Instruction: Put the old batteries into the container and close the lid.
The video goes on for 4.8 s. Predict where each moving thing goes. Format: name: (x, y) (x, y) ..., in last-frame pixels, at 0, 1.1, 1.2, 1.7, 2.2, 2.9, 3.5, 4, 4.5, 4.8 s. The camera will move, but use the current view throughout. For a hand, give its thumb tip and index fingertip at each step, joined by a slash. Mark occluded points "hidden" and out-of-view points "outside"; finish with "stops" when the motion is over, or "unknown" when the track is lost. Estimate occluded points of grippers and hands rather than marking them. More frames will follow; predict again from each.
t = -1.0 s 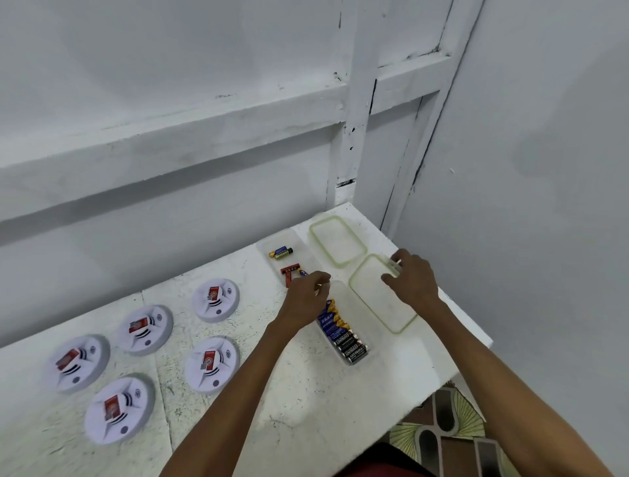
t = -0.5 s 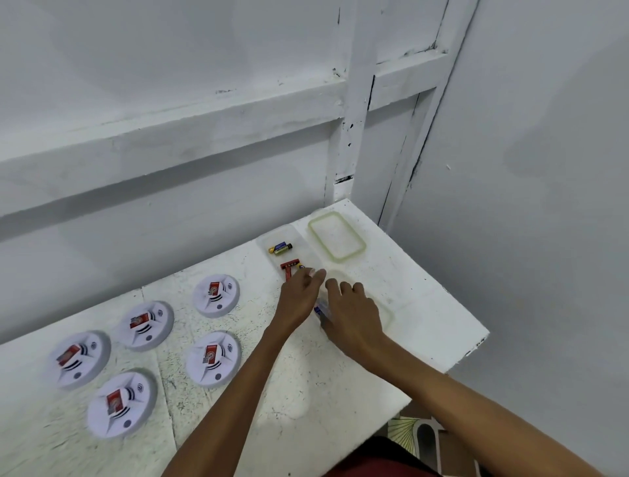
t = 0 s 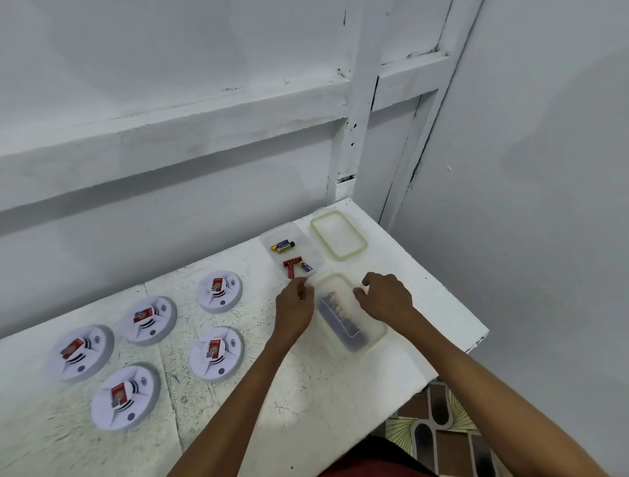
left hand: (309, 286)/(309, 281) (309, 285)/(299, 300) (313, 290)/(304, 310) (325, 307)/(320, 321) (333, 313)/(328, 326) (339, 323)/(321, 325) (338, 322)/(324, 330) (352, 320)/(332, 292) (351, 272)/(339, 261) (340, 235)/(339, 236)
right hand: (358, 286)/(369, 284) (354, 283)/(356, 294) (353, 284)/(357, 295) (357, 284)/(357, 298) (364, 291)/(364, 293) (362, 297)/(362, 299) (363, 298)/(365, 295) (374, 365)/(356, 295) (357, 272)/(355, 266) (366, 244)/(368, 235)

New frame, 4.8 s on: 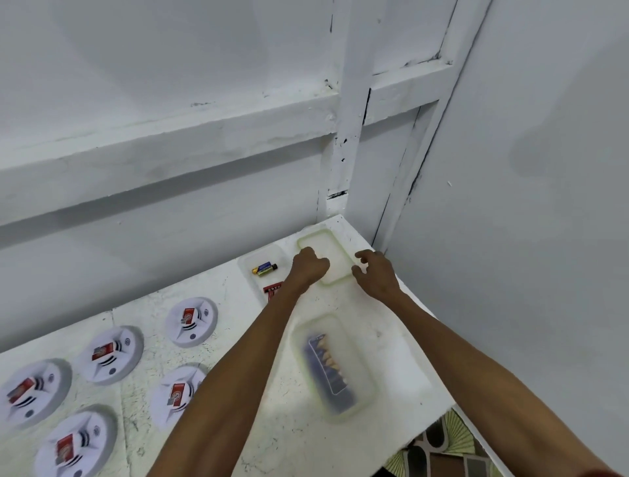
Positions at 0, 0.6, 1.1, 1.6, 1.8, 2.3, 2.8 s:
small clear lid with green rim: (327, 256) (324, 241) (267, 260) (270, 274) stops
left hand: (324, 262)/(323, 261) (323, 215)/(323, 237) (275, 256)/(254, 262) (258, 269)/(250, 286) (252, 273)/(250, 281) (245, 277)/(254, 291) (255, 263)/(252, 242)
right hand: (354, 270)/(357, 259) (328, 241)/(328, 238) (283, 262)/(295, 253) (287, 275)/(301, 271) (285, 274)/(298, 273) (286, 276)/(295, 278) (285, 315)/(281, 254)

